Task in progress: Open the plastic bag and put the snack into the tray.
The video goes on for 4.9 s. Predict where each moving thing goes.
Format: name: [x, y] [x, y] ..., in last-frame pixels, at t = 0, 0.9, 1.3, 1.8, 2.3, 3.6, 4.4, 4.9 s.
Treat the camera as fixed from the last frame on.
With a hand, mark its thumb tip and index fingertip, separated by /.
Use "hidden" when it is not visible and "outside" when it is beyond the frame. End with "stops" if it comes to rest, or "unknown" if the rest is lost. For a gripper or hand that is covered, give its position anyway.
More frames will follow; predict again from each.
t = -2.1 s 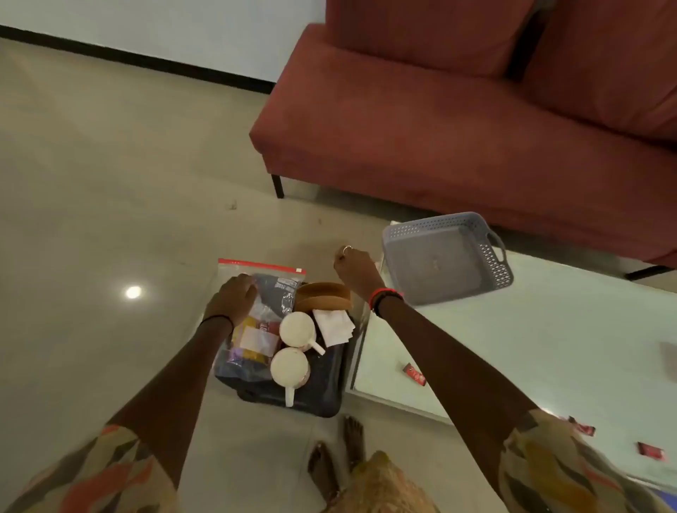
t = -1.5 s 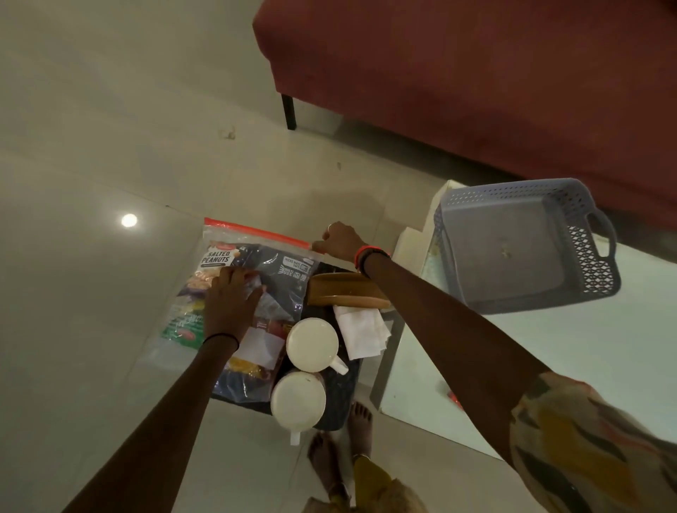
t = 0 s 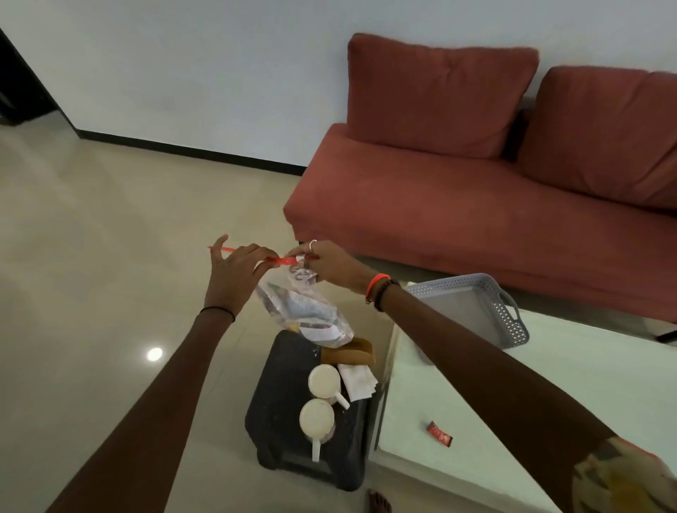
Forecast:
clear zip bag with red seal: [299, 301] [551, 313] [636, 339] [663, 318] outside [672, 312] [595, 326] [578, 337]
left hand: [269, 263]/[273, 262] [542, 266]/[533, 258] [651, 276]/[623, 271] [635, 283]/[621, 283] [601, 330]/[584, 331] [624, 268]/[615, 281] [545, 286]/[538, 306] [560, 297]/[543, 313]
right hand: [307, 261]/[296, 257] [575, 265]/[564, 265] [650, 276]/[636, 277] outside outside outside [651, 359]/[638, 349] [599, 334]/[577, 322]

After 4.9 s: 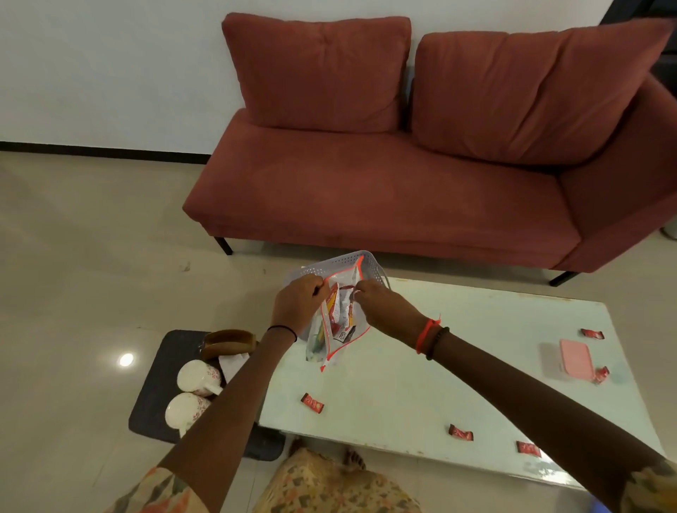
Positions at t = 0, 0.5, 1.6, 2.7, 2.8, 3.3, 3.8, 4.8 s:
clear zip bag with red seal: [338, 314] [345, 325] [297, 265] [299, 268] [301, 269] [323, 289] [364, 312] [318, 263]
black-edged salted peanuts packet: hidden hidden [353, 239] [375, 294] stops
red and yellow aloo bhujia packet: hidden hidden hidden [299, 270] [300, 270] hidden hidden [387, 244]
left hand: [328, 281]/[319, 296] [325, 290]/[318, 304] [291, 239]/[275, 253] [285, 251]/[280, 264] [287, 254]/[281, 264] [322, 269]/[315, 277] [356, 284]/[344, 297] [305, 244]/[298, 256]
right hand: [367, 307]/[356, 298] [341, 334]/[345, 323] [349, 230]/[353, 218] [373, 267]/[378, 265] [359, 252]/[362, 253] [332, 277]/[332, 281] [358, 300]/[360, 302] [388, 256]/[395, 253]

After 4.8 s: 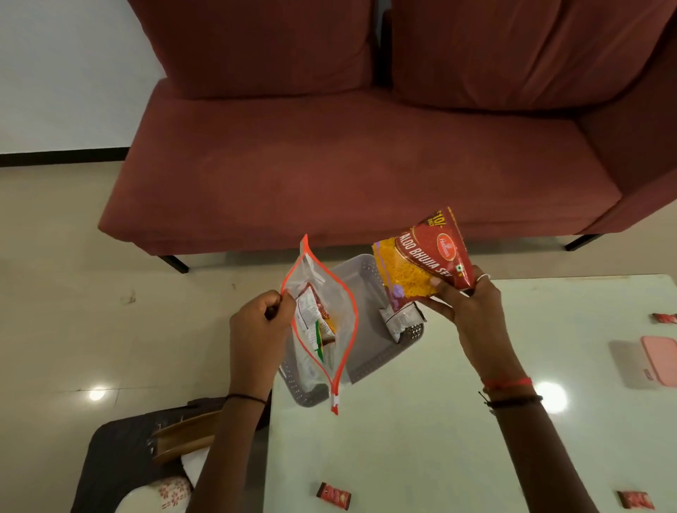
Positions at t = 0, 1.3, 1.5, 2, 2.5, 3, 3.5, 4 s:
clear zip bag with red seal: [319, 326] [280, 326] [288, 330] [334, 394] [401, 443] [386, 429] [324, 403] [279, 369]
red and yellow aloo bhujia packet: [423, 260] [379, 276] stops
green-edged white snack packet: [320, 338] [282, 337] [288, 342] [335, 399] [353, 409] [370, 419] [388, 342] [386, 320]
red-edged white snack packet: [310, 308] [274, 308] [282, 312] hidden hidden hidden [333, 402] [279, 365]
left hand: [287, 291]/[281, 325] [257, 298]/[255, 320] [267, 304]/[262, 329] [317, 344]/[309, 371] [382, 394]/[372, 419] [357, 375]/[350, 398] [290, 342]/[283, 385] [253, 320]/[252, 354]
right hand: [431, 283]/[439, 273] [400, 270]/[407, 269] [392, 262]/[397, 258] [336, 360]/[334, 360] [372, 393]/[373, 385] [359, 381]/[357, 374] [431, 331]/[425, 320] [401, 309]/[399, 303]

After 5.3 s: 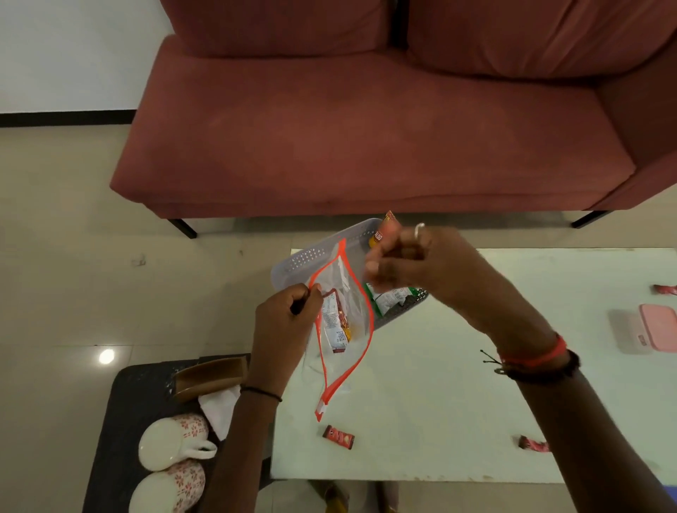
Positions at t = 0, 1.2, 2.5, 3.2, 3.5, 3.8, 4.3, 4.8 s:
clear zip bag with red seal: [338, 328] [430, 360] [279, 263] [275, 268] [279, 267] [290, 268] [344, 345] [457, 430]
red-edged white snack packet: [335, 320] hidden [373, 242] [370, 250] stops
left hand: [320, 287]/[315, 318] [387, 308]/[383, 339] [245, 240]/[248, 272] [246, 247]/[248, 274] [249, 247]/[253, 274] [259, 251]/[271, 264] [294, 321]/[325, 328] [461, 463]/[425, 410]
right hand: [371, 270]/[366, 272] [393, 314]/[386, 310] [382, 248]/[384, 243] [383, 255]/[384, 247] [389, 242]/[395, 234] [363, 277]/[372, 242] [382, 319]/[389, 304] [456, 371]/[471, 347]

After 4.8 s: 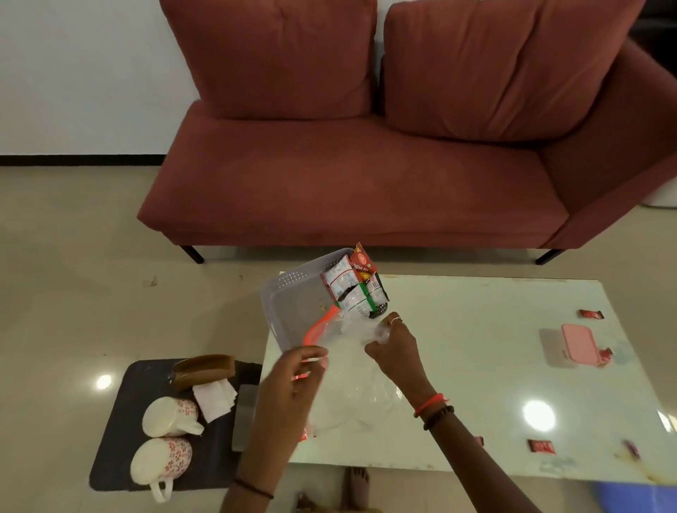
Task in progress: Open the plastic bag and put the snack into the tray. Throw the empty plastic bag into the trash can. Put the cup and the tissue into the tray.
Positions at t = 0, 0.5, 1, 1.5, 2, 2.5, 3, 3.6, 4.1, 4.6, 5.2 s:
clear zip bag with red seal: [347, 365] [382, 402] [436, 501] outside outside outside outside outside outside hidden hidden
left hand: [336, 371]/[326, 350] [391, 443]/[371, 420] outside/[432, 504] outside/[588, 508] outside outside outside outside [538, 423]/[549, 421] [313, 502]/[326, 491] [162, 499]/[153, 491]
right hand: [368, 344]/[378, 329] [396, 384]/[395, 380] outside/[453, 457] outside outside outside outside outside [623, 431]/[619, 416] [418, 432]/[414, 411] [242, 423]/[247, 414]

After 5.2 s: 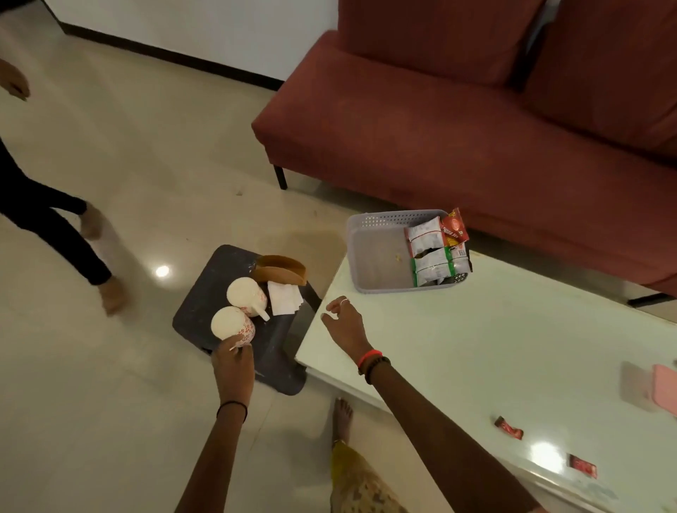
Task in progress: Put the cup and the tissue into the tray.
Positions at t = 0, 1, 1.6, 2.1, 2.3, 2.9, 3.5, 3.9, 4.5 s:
white floral mug: [246, 295] [239, 291] [306, 283] [402, 263] [403, 262] [405, 262] [406, 257] [408, 253] [400, 250]
white floral mug: [232, 326] [234, 318] [251, 310] [337, 244] [358, 237] [395, 231] stops
left hand: [248, 343]/[240, 335] [253, 328]/[221, 312] [262, 334]/[247, 298] [343, 259]/[337, 227] [362, 252]/[358, 221] [395, 245]/[398, 220] [404, 244]/[409, 217] [374, 206]/[370, 194] [290, 247]/[282, 231]
right hand: [323, 313]/[327, 309] [240, 305]/[238, 278] [300, 290]/[328, 269] [388, 266]/[420, 260] [387, 263]/[420, 262] [394, 273]/[421, 259] [395, 267]/[419, 255] [394, 261]/[419, 253] [364, 261]/[375, 255]

